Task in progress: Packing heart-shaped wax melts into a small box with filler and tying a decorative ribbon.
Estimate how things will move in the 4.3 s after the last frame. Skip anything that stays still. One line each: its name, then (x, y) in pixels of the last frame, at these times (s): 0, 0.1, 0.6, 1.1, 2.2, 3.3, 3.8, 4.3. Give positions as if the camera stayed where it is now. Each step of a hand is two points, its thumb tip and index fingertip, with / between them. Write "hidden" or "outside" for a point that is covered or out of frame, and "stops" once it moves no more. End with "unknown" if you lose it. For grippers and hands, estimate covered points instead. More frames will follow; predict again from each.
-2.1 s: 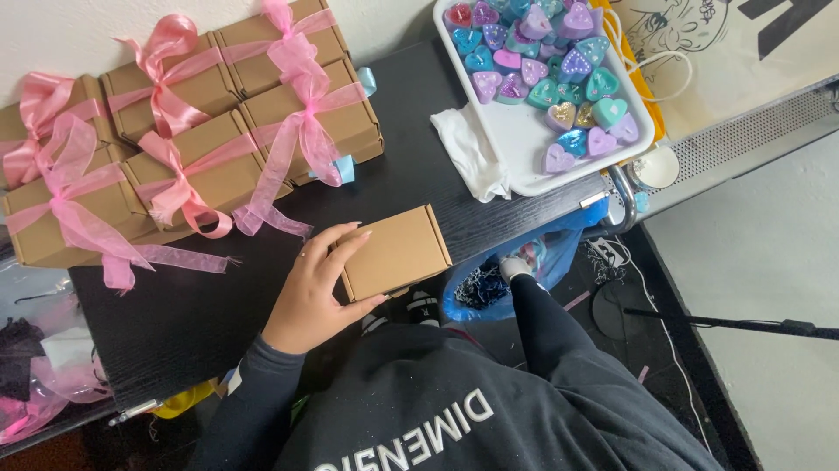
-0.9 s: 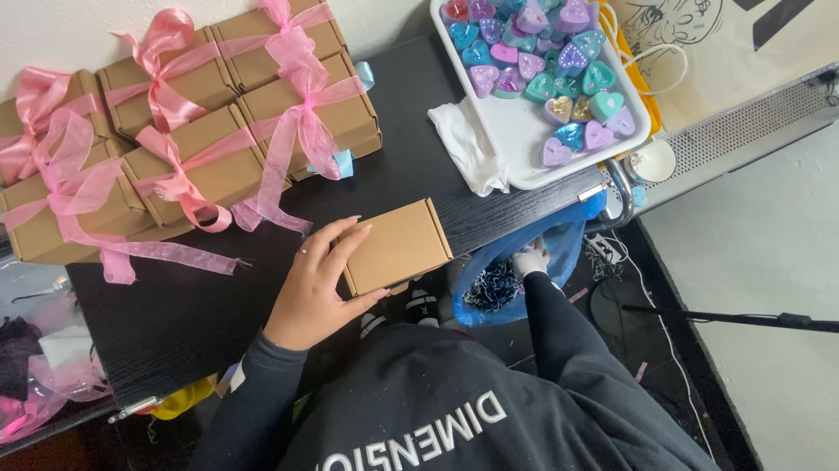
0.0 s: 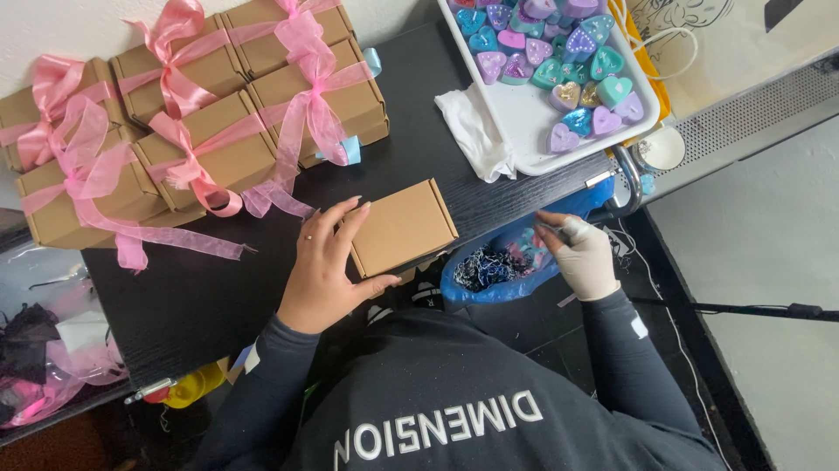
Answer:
small brown cardboard box: (400, 229) (400, 229) (400, 229) (400, 229) (400, 229) (383, 220) (356, 223) (365, 279)
light blue satin ribbon: (537, 233) (511, 241) (450, 287) (366, 281) (336, 358) (341, 323) (351, 315) (339, 350)
left hand: (394, 280)/(364, 206) (394, 282)/(353, 208) (457, 314)/(446, 284) (250, 315)/(270, 310) (293, 397)/(286, 397) (315, 325)/(324, 318) (332, 307)/(347, 283) (320, 298)/(339, 291)
right hand: (546, 229)/(547, 208) (530, 247)/(522, 227) (466, 296)/(449, 277) (497, 286)/(484, 269) (391, 332)/(383, 341) (420, 254)/(383, 184) (372, 278)/(377, 194) (421, 331)/(427, 238)

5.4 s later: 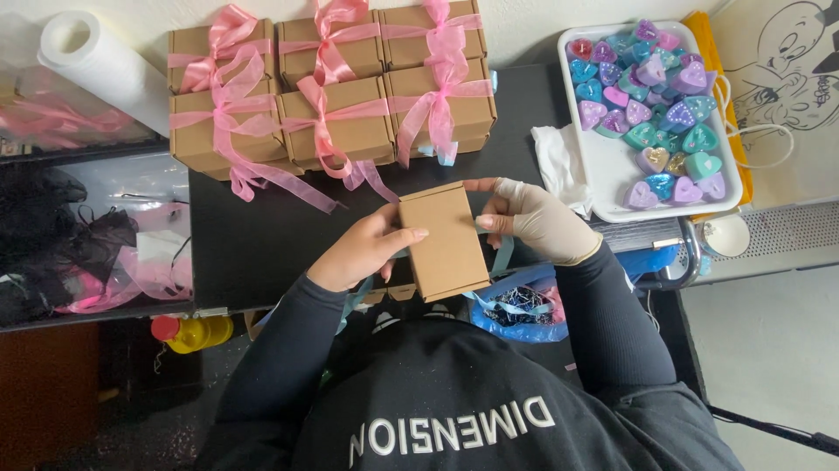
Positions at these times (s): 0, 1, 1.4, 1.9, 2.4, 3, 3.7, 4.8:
small brown cardboard box: (444, 241) (443, 243) (432, 210) (451, 246) (442, 251) stops
light blue satin ribbon: (498, 262) (473, 224) (558, 271) (486, 234) (483, 225) (496, 221) (521, 225) (459, 245)
left hand: (422, 233)/(425, 217) (424, 221)/(395, 123) (521, 252)/(533, 147) (470, 298)/(454, 180) (453, 304)/(451, 189) (447, 304)/(468, 219) (456, 296)/(471, 217) (455, 249)/(469, 228)
right hand: (479, 216)/(466, 186) (447, 254)/(452, 205) (472, 243)/(462, 220) (494, 234)/(492, 229) (489, 216)/(492, 233) (511, 209)/(515, 212) (594, 253)/(606, 231) (480, 338)/(422, 295)

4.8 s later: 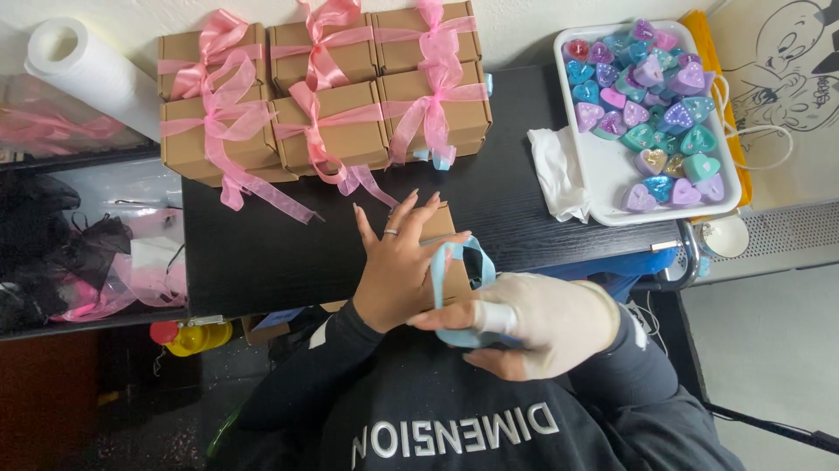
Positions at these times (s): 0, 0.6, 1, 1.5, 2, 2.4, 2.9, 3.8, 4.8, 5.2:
small brown cardboard box: (439, 255) (449, 263) (455, 259) (474, 244) (483, 249) (479, 258) (511, 266) (552, 252) (515, 266) (507, 275)
light blue satin ribbon: (456, 258) (448, 269) (435, 248) (461, 243) (467, 248) (468, 261) (510, 275) (554, 267) (513, 277) (505, 284)
left hand: (452, 259)/(467, 238) (437, 255)/(462, 216) (418, 242)/(429, 215) (437, 242)/(442, 221) (448, 238)/(446, 226) (427, 235)/(436, 215) (394, 286)/(416, 289) (413, 308)/(458, 300) (384, 299)/(400, 304) (372, 288)/(400, 289)
right hand: (478, 356)/(419, 315) (459, 236)/(459, 201) (469, 220)/(476, 223) (494, 258)/(511, 257) (510, 277)/(516, 294) (519, 279)/(530, 303) (570, 273)/(571, 290) (626, 256)/(620, 256) (575, 265)/(577, 279) (567, 273)/(566, 286)

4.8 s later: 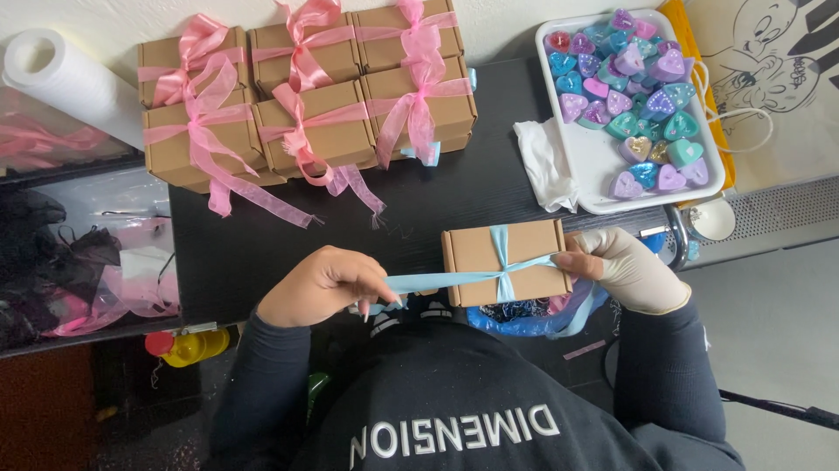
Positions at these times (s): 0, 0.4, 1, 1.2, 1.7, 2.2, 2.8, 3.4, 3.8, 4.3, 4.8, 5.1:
small brown cardboard box: (506, 262) (498, 270) (501, 272) (497, 272) (491, 278) (450, 272) (425, 261) (404, 290) (399, 285) (409, 263) (429, 250) (436, 247)
light blue satin ribbon: (502, 272) (494, 279) (498, 279) (495, 279) (491, 287) (448, 280) (424, 269) (395, 300) (389, 293) (403, 271) (429, 257) (440, 255)
left hand: (375, 299)/(390, 303) (362, 289)/(389, 288) (378, 302)/(408, 297) (372, 305)/(405, 300) (413, 296)/(427, 294) (409, 280)/(424, 270) (363, 266)/(414, 250) (333, 286)/(385, 276) (334, 273)/(387, 259) (349, 263)/(397, 249) (422, 253)/(385, 202) (434, 254)/(393, 203)
right hand: (563, 258)/(566, 272) (556, 267)/(556, 279) (556, 262)/(561, 278) (552, 265)/(554, 279) (550, 266)/(549, 274) (504, 266)/(515, 284) (491, 252)/(475, 257) (475, 284)/(469, 288) (474, 287)/(469, 284) (479, 266)/(488, 268) (493, 263)/(501, 263) (477, 253)/(486, 260)

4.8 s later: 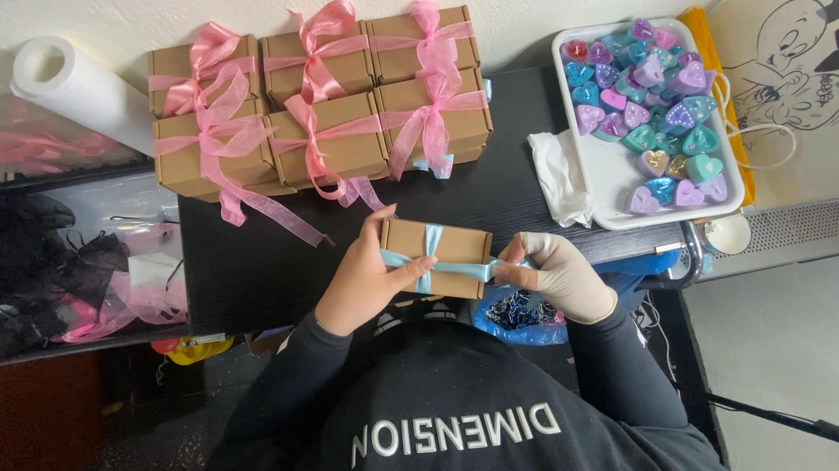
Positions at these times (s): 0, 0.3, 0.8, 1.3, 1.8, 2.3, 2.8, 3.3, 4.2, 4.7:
small brown cardboard box: (435, 258) (442, 255) (449, 259) (445, 258) (446, 255) (441, 258) (442, 259) (446, 260) (452, 269) (455, 258)
light blue satin ribbon: (435, 266) (447, 263) (458, 255) (474, 252) (470, 262) (412, 237) (419, 244) (439, 253) (452, 258) (454, 249)
left hand: (429, 262)/(391, 208) (441, 262)/(399, 210) (443, 264)/(404, 214) (487, 306)/(477, 278) (468, 298)/(468, 267) (298, 213)/(279, 170) (274, 222)/(246, 211) (447, 266)/(427, 249) (444, 267)/(436, 263) (446, 260)/(441, 253)
right hand: (501, 272)/(509, 272) (484, 262)/(494, 269) (495, 240)/(493, 251) (494, 239)/(489, 256) (491, 235)/(488, 251) (491, 241)/(492, 256) (495, 247)/(498, 264) (497, 254)/(497, 268) (480, 247)/(496, 240) (459, 280)/(463, 259)

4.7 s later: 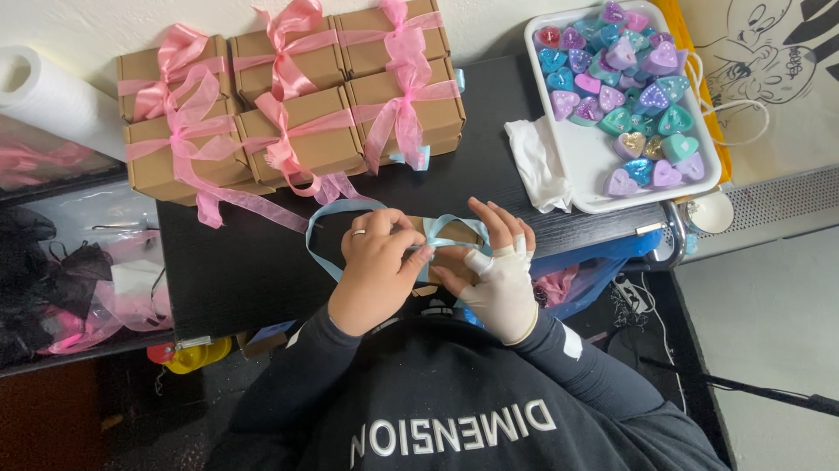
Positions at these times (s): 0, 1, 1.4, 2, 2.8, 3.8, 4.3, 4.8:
light blue satin ribbon: (435, 241) (432, 238) (443, 242) (440, 255) (423, 253) (425, 249) stops
left hand: (428, 253)/(423, 246) (429, 249)/(421, 243) (430, 247)/(423, 242) (414, 236)/(413, 231) (427, 261)/(422, 247) (383, 282)/(383, 253) (374, 281)/(388, 255) (404, 286)/(398, 276)
right hand: (442, 272)/(444, 251) (431, 276)/(441, 259) (492, 275)/(488, 272) (591, 282)/(593, 273) (451, 262)/(461, 246) (452, 251)/(451, 236) (465, 256)/(436, 243) (455, 256)/(431, 239)

